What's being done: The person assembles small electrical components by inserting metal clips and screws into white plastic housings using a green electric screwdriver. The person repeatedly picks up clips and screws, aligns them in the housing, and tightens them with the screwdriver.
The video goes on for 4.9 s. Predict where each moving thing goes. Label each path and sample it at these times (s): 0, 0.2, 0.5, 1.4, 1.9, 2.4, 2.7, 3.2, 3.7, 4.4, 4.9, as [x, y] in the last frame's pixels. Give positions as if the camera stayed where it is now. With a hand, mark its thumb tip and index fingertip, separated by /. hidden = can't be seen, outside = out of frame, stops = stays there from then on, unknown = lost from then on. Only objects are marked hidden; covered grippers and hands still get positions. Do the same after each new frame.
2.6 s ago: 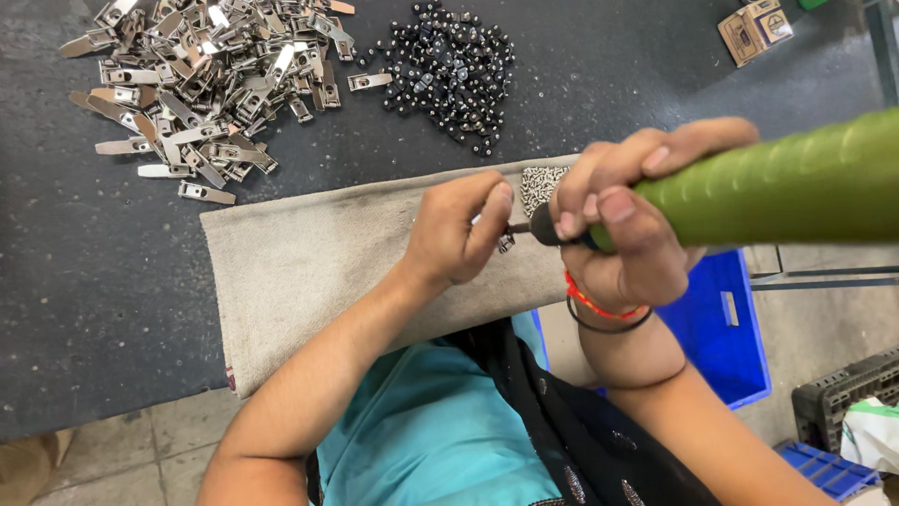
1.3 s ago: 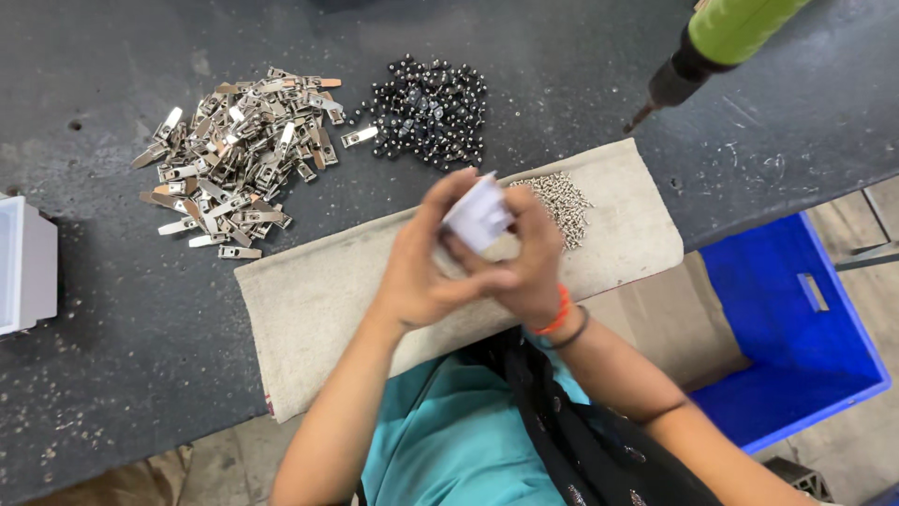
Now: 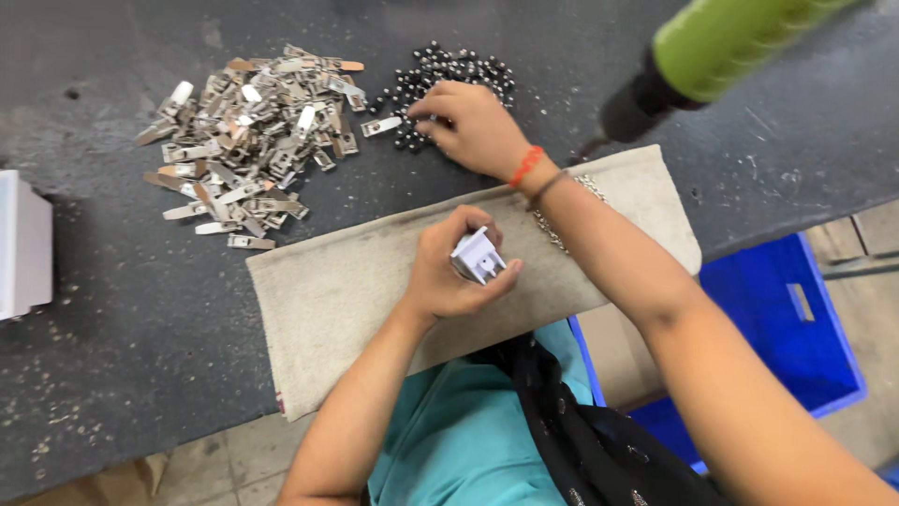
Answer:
white plastic housing: [478, 257] [481, 257] [487, 258] [484, 247] [488, 259] [473, 260] [467, 259] [476, 263] [473, 266] [487, 266] [496, 259]
metal clip: [381, 125] [377, 125] [410, 143] [490, 235] [497, 242] [504, 249] [505, 251] stops
left hand: [518, 264]/[493, 235] [520, 262]/[496, 237] [525, 265]/[500, 239] [518, 270]/[504, 206] [485, 215]/[500, 217] [484, 229]/[489, 229] [481, 232]/[487, 234] [486, 231]/[489, 235] [474, 236]/[480, 239] [490, 232]/[495, 237] [498, 223]/[507, 226]
right hand: [421, 133]/[416, 118] [390, 134]/[392, 121] [436, 149]/[437, 139] [491, 241]/[509, 227] [493, 245]/[509, 232] [490, 260]/[505, 250] [486, 263]/[507, 251] [490, 287]/[511, 258] [620, 208]/[617, 195] [612, 221]/[613, 209] [532, 261]/[515, 243]

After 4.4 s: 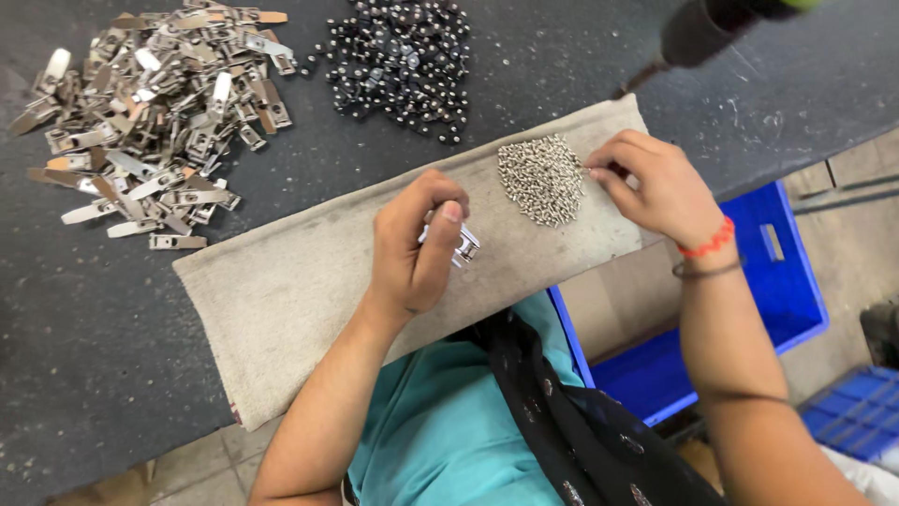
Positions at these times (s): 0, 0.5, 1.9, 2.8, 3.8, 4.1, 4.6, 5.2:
green electric screwdriver: [730, 14] [730, 14] [730, 14] [730, 14] outside [735, 156] [730, 168] [757, 145]
white plastic housing: [454, 243] [464, 234] [475, 235] [468, 232] [472, 227] [479, 228] stops
metal clip: [465, 245] [478, 240] hidden hidden [478, 222] [486, 224] [488, 224] [493, 227]
small silver screw: [584, 171] hidden hidden hidden [474, 218] [488, 224] stops
left hand: [454, 205]/[461, 210] [463, 194]/[473, 196] [467, 182]/[478, 189] [462, 178]/[475, 188] [465, 181]/[477, 190] [471, 182]/[482, 187] stops
right hand: [587, 179]/[587, 166] [500, 235]/[480, 219] [508, 232]/[483, 218] [487, 227]/[472, 210] outside [779, 163]/[749, 122] [775, 175]/[752, 118] [648, 165]/[693, 121]

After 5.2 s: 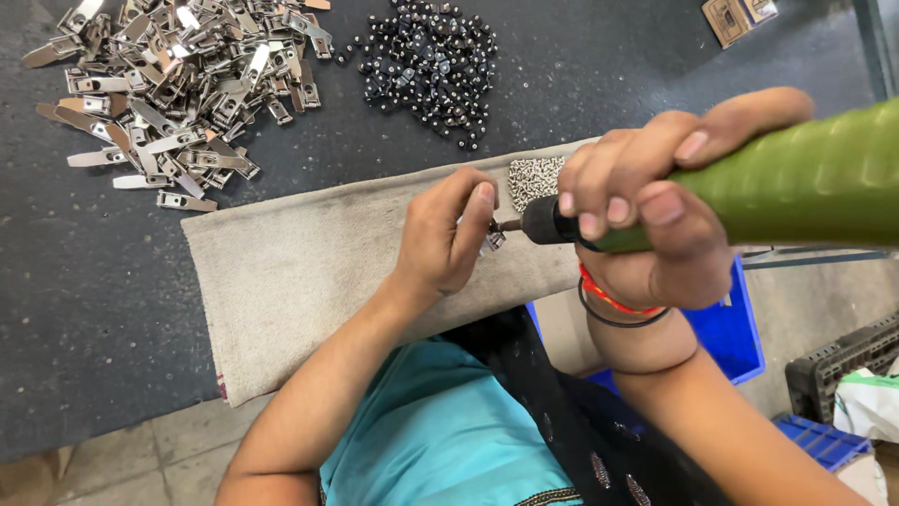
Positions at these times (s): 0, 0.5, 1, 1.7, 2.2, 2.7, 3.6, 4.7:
green electric screwdriver: [737, 190] [694, 106] [728, 104] outside outside [748, 33] [725, 118] [697, 116]
white plastic housing: [487, 235] [460, 233] [452, 231] [460, 219] [422, 226] [441, 233] [446, 237] [444, 240]
metal clip: [494, 235] [465, 234] [461, 240] [464, 222] [426, 232] [445, 237] [455, 246] [451, 248]
small silver screw: [493, 228] [464, 228] [459, 235] hidden hidden [442, 233] [452, 242] [448, 243]
left hand: [483, 189]/[487, 199] [454, 198]/[459, 202] [425, 224]/[454, 213] [450, 195]/[461, 202] [404, 206]/[432, 203] [434, 203]/[448, 208] [422, 205]/[456, 217] [426, 207]/[445, 220]
right hand: [666, 185]/[703, 154] [585, 144]/[614, 97] [685, 195]/[748, 117] [851, 15]/outside outside unknown

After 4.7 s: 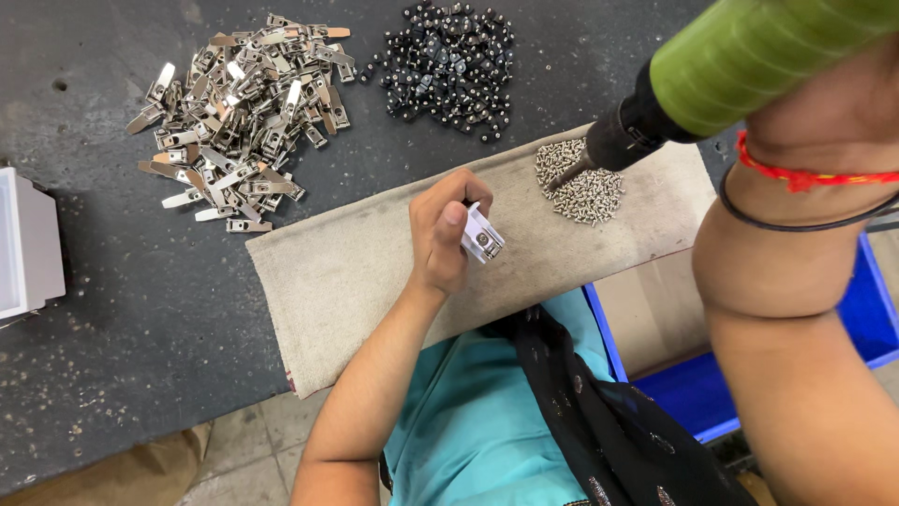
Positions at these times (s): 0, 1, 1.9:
green electric screwdriver: [730, 67] [745, 160] [742, 178]
white plastic housing: [479, 235] [494, 226] [514, 219]
metal clip: [487, 242] [501, 230] [523, 219]
small silver screw: [483, 238] [497, 226] [521, 215]
left hand: [454, 205]/[482, 215] [476, 187]/[491, 197] [498, 174]/[506, 191]
right hand: outside [887, 177]/[809, 96] outside/[871, 88]

